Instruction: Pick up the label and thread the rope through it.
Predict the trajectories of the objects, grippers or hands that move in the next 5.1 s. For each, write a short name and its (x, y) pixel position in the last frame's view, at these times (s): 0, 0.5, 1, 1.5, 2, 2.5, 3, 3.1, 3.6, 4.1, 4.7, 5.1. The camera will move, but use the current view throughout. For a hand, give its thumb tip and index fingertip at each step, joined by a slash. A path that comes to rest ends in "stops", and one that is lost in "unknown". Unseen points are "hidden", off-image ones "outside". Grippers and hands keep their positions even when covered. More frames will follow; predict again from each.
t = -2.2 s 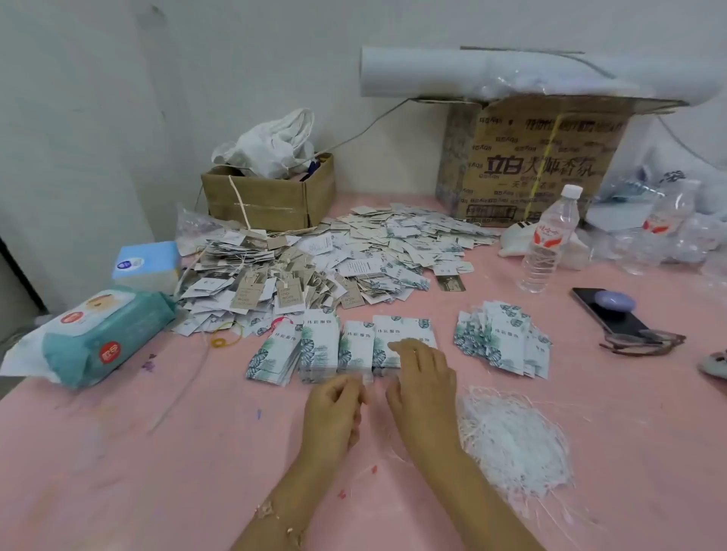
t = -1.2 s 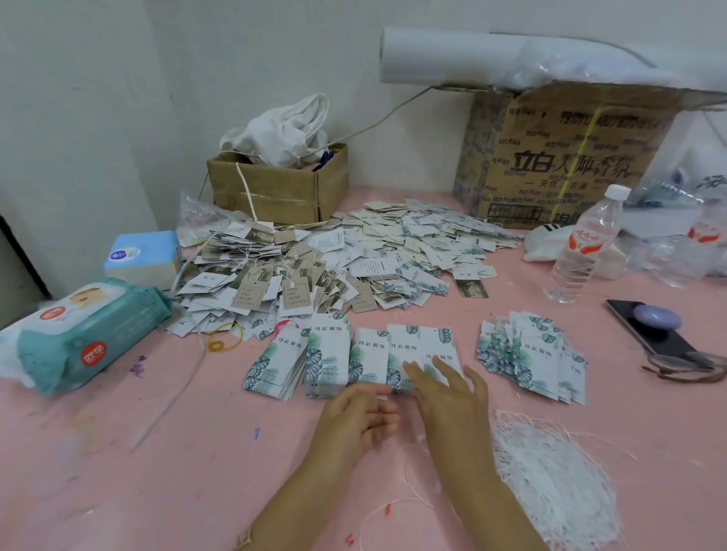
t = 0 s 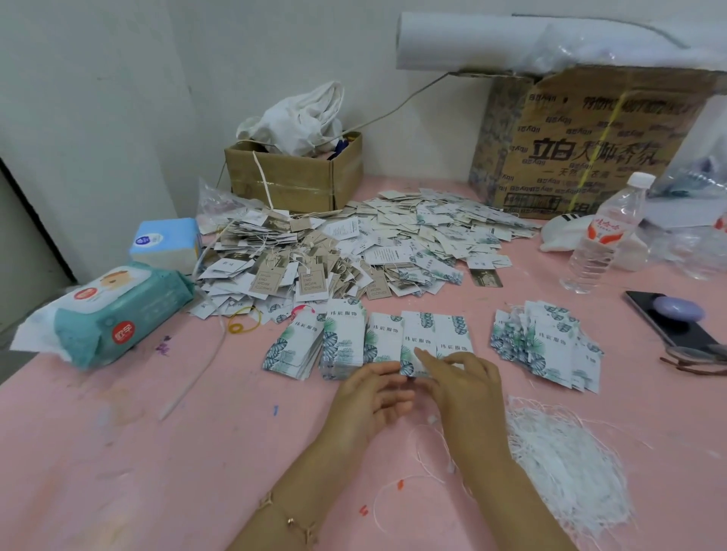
white leaf-print label: (418, 339) (419, 351) (360, 343) (325, 354) (348, 376) (349, 377) (356, 379) (367, 412) hidden hidden hidden hidden
white leaf-print label: (384, 339) (384, 339) (384, 339) (384, 339) (384, 339) (384, 339) (397, 345) (371, 364) (352, 362) (379, 386) (364, 366) (378, 372)
thin white string: hidden hidden hidden hidden hidden hidden hidden hidden hidden hidden (448, 436) (430, 423)
left hand: (390, 378)/(403, 368) (392, 380)/(404, 367) (371, 346)/(386, 336) (342, 351)/(344, 341) (339, 349)/(360, 364) (339, 348)/(361, 359) (345, 348)/(361, 354) (366, 356)/(380, 376) (359, 375)/(371, 359) (388, 388)/(393, 369) (369, 382)/(396, 351) (381, 390)/(408, 376)
right hand: (430, 404)/(424, 359) (441, 370)/(439, 347) (387, 381)/(391, 364) (404, 385)/(405, 352) (410, 399)/(395, 360) (400, 368)/(392, 364) (419, 353)/(422, 350) (385, 368)/(389, 372) (358, 403)/(362, 386) (427, 463)/(434, 434) (434, 418)/(441, 409) (436, 411)/(439, 414)

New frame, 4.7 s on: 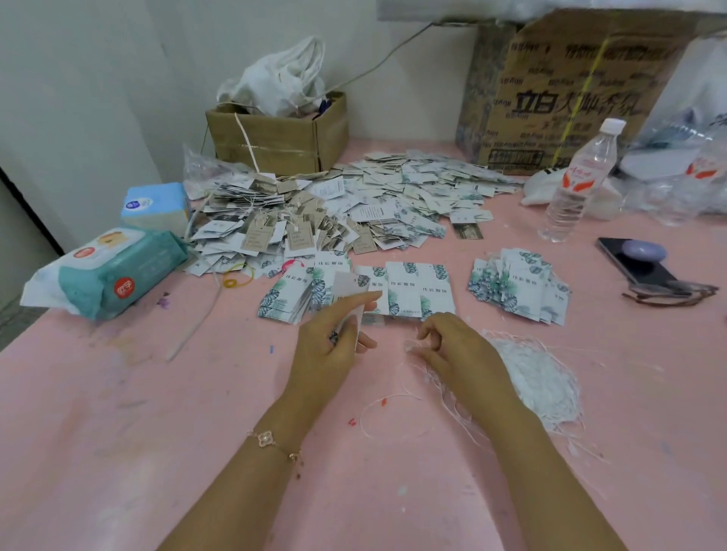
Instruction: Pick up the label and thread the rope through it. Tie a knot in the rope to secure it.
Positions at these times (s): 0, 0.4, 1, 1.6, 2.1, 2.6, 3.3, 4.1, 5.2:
white leaf-print label: (349, 304) (362, 310) (370, 313) (350, 318) (367, 330) (367, 328) (373, 333) (364, 324) (368, 313)
thin white string: (426, 364) (411, 355) (404, 329) (414, 323) (401, 335) (400, 326) (419, 318) (398, 328) (395, 320)
left hand: (354, 317)/(376, 287) (365, 326)/(388, 311) (391, 328)/(397, 330) (370, 305)/(371, 324) (385, 320)/(393, 331) (388, 321)/(393, 334) (394, 330)/(399, 342) (389, 317)/(398, 311) (392, 322)/(404, 308)
right hand: (414, 349)/(420, 341) (416, 345)/(419, 347) (411, 324)/(403, 333) (474, 327)/(466, 342) (414, 326)/(409, 314) (400, 321)/(410, 334) (453, 297)/(444, 310) (394, 330)/(400, 333) (388, 322)/(391, 311)

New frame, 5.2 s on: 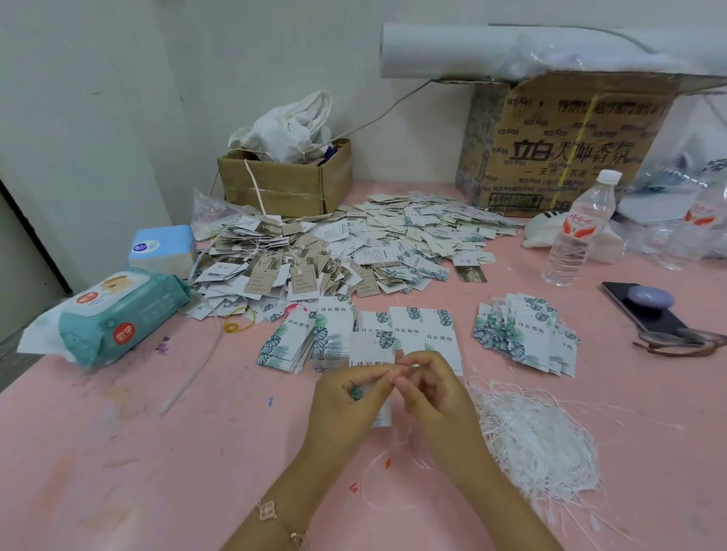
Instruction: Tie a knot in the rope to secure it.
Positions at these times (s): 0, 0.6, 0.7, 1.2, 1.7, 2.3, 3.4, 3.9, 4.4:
white leaf-print label: (371, 369) (383, 384) (385, 384) (387, 394) (392, 408) (381, 388) (402, 378) (407, 379) (399, 383)
thin white string: (400, 375) (430, 365) (432, 378) (426, 362) (418, 364) (423, 360) (436, 388) (440, 380) (430, 376)
left hand: (396, 376)/(409, 363) (396, 386)/(378, 315) (397, 390)/(376, 319) (398, 379)/(405, 364) (405, 393)/(412, 370) (388, 368)/(397, 341) (402, 382)/(424, 364) (407, 387)/(433, 357) (403, 387)/(425, 351)
right hand: (392, 377)/(395, 366) (433, 358)/(422, 356) (435, 362)/(425, 337) (433, 359)/(429, 353) (423, 366)/(419, 360) (441, 356)/(433, 360) (418, 372)/(416, 380) (420, 368)/(416, 382) (412, 366)/(419, 386)

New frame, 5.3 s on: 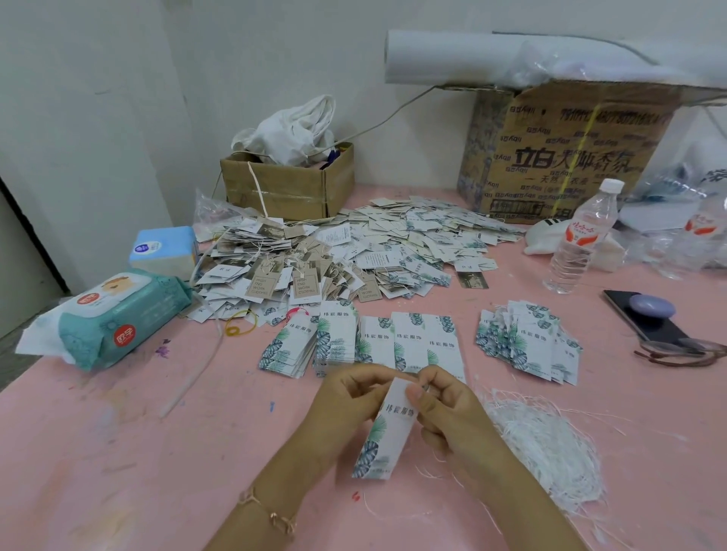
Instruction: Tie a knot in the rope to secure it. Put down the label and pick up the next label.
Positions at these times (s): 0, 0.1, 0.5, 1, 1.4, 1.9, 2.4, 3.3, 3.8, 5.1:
white leaf-print label: hidden hidden (390, 387) (395, 387) hidden hidden hidden hidden hidden (392, 412)
white leaf-print label: (387, 428) (386, 429) (376, 388) (362, 412) (362, 385) (367, 422) (381, 434) (377, 426) (373, 430) (368, 384)
thin white string: (425, 387) (425, 389) (415, 377) (411, 375) (406, 367) (404, 387) (408, 379) (400, 384) (397, 387) (329, 342)
left hand: (401, 387)/(413, 381) (403, 388)/(414, 385) (348, 345)/(355, 348) (327, 340)/(334, 345) (314, 329)/(319, 328) (391, 376)/(392, 357) (413, 386)/(410, 381) (409, 394)/(403, 387) (409, 397)/(398, 393) (302, 327)/(317, 334)
right hand: (406, 388)/(418, 397) (406, 391)/(421, 396) (428, 375)/(425, 375) (429, 378)/(428, 369) (456, 366)/(446, 362) (422, 377)/(425, 370) (411, 384)/(412, 373) (409, 384)/(402, 374) (401, 388)/(391, 380) (390, 400)/(382, 402)

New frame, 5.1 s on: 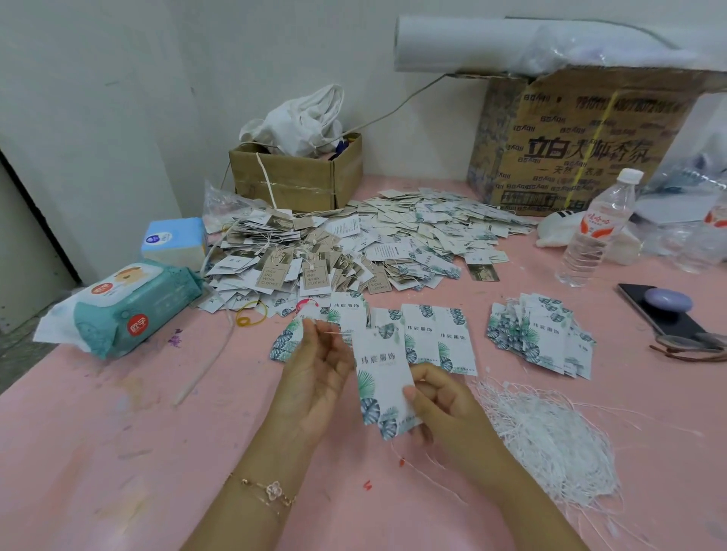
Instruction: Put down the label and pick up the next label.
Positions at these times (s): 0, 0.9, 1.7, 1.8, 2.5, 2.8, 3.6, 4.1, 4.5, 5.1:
white leaf-print label: (404, 403) (424, 383) (412, 428) (415, 423) (433, 470) (432, 478) (436, 453) hidden hidden hidden
white leaf-print label: (381, 375) (404, 360) (386, 388) (391, 382) (408, 441) (408, 446) (421, 445) (438, 471) (444, 453) (431, 451)
thin white string: (341, 333) hidden hidden hidden (418, 375) (416, 378) (414, 371) (413, 384) (425, 377) (420, 370)
left hand: (313, 318)/(329, 324) (385, 360)/(398, 356) (387, 355)/(400, 346) (394, 370)/(408, 358) (422, 374)/(428, 356) (417, 378)/(426, 362) (407, 371)/(405, 369) (415, 377)/(417, 395) (421, 386)/(418, 354) (416, 379)/(415, 368)
right hand: (403, 391)/(394, 393) (423, 374)/(413, 370) (408, 400)/(408, 407) (413, 398)/(408, 400) (420, 376)/(421, 358) (398, 391)/(411, 393) (419, 367)/(421, 366) (404, 387)/(403, 369) (439, 362)/(441, 356) (427, 368)/(424, 365)

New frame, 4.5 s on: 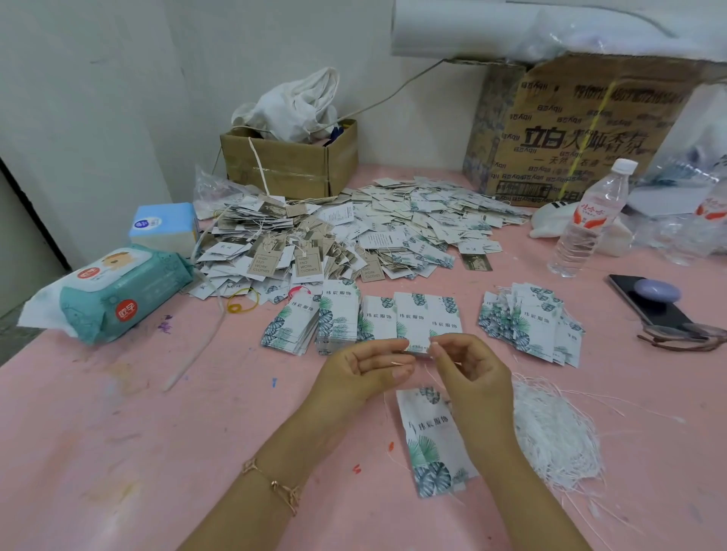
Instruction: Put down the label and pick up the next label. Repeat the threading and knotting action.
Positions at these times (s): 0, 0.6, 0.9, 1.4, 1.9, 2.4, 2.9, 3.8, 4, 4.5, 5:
white leaf-print label: (433, 437) (420, 435) (418, 437) (418, 438) (412, 448) (418, 439) (383, 385) (539, 317) stops
thin white string: (416, 364) (410, 357) (407, 359) (406, 362) (409, 373) (403, 360) (323, 317) hidden hidden hidden hidden
left hand: (411, 373)/(409, 341) (406, 366)/(406, 355) (416, 367)/(415, 361) (414, 366)/(413, 359) (417, 368)/(410, 363) (402, 348)/(402, 350) (307, 303)/(320, 303) (368, 346)/(378, 355) (368, 347)/(378, 353) (365, 353)/(378, 355) (374, 354)/(389, 356)
right hand: (430, 349)/(432, 343) (417, 355)/(415, 352) (411, 358)/(409, 358) (409, 358)/(407, 363) (412, 360)/(403, 364) (404, 358)/(409, 332) (392, 382)/(391, 392) (561, 316)/(557, 314) (561, 326)/(570, 319) (422, 361)/(428, 314) (471, 377)/(458, 326)

